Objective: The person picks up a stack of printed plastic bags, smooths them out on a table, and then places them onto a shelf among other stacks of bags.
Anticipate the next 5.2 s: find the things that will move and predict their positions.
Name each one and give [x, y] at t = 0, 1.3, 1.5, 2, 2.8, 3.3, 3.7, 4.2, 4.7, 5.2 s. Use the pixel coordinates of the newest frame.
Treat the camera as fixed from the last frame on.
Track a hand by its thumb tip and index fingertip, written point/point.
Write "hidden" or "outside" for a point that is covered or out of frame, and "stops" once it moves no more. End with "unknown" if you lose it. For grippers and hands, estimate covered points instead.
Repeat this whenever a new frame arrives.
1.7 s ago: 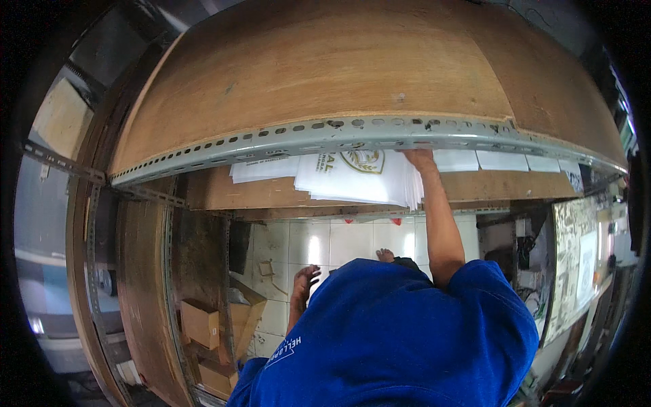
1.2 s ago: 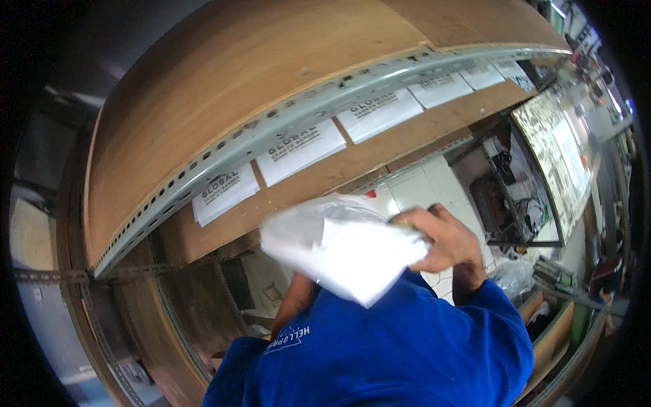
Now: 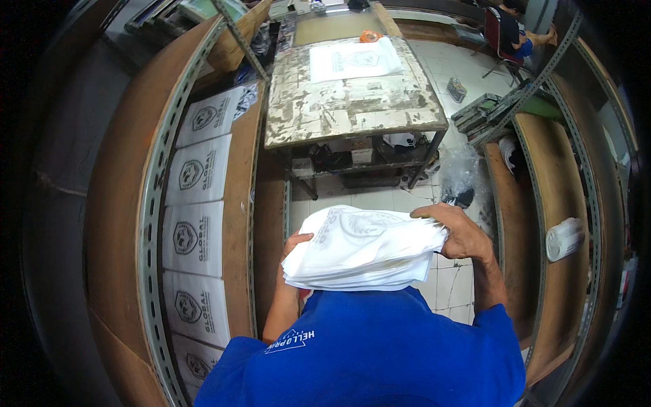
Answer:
stack of white printed plastic bags: [361, 244] [361, 120] [360, 116] [358, 117] [356, 74] [354, 71] [350, 73] [353, 78] [352, 76] [355, 83]
left hand: [313, 237]/[324, 225] [321, 123]/[318, 118] [324, 116]/[317, 112] [317, 119]/[313, 114] [303, 89]/[299, 87] [305, 80]/[301, 82] [308, 85]/[302, 85] [309, 85]/[303, 86] [310, 84]/[304, 83] [315, 90]/[306, 88]
right hand: [426, 244]/[414, 216] [417, 110]/[425, 103] [400, 112]/[418, 101] [392, 112]/[401, 101] [400, 85]/[406, 77] [393, 88]/[404, 78] [390, 91]/[396, 82] [393, 95]/[403, 86] [394, 88]/[402, 82] [395, 93]/[401, 91]

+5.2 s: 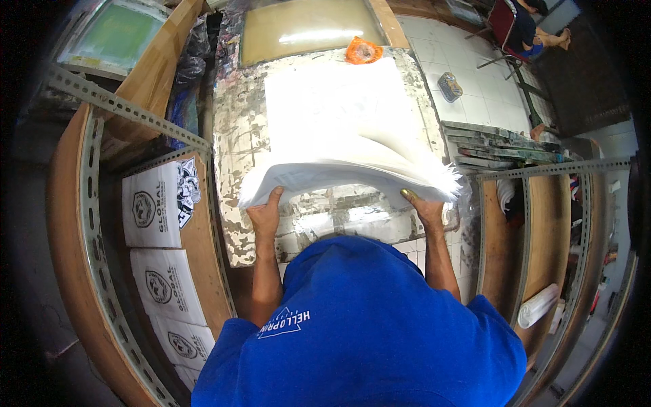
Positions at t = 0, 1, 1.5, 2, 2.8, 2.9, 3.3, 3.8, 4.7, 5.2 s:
stack of white printed plastic bags: [344, 171] [344, 192] [342, 192] [340, 192] [340, 193] [340, 193] [339, 192] [340, 194] [343, 156] [336, 101]
left hand: [282, 187]/[268, 177] [280, 184]/[280, 185] [284, 185]/[281, 185] [278, 184]/[278, 185] [281, 184]/[277, 182] [282, 184]/[277, 181] [285, 189]/[277, 182] [284, 191]/[279, 184] [280, 167]/[274, 165] [283, 106]/[278, 110]
right hand: [403, 191]/[410, 181] [402, 180]/[409, 175] [403, 175]/[405, 170] [410, 176]/[412, 175] [397, 183]/[415, 168] [396, 183]/[413, 168] [385, 184]/[407, 171] [388, 189]/[402, 173] [404, 160]/[411, 149] [386, 88]/[388, 85]

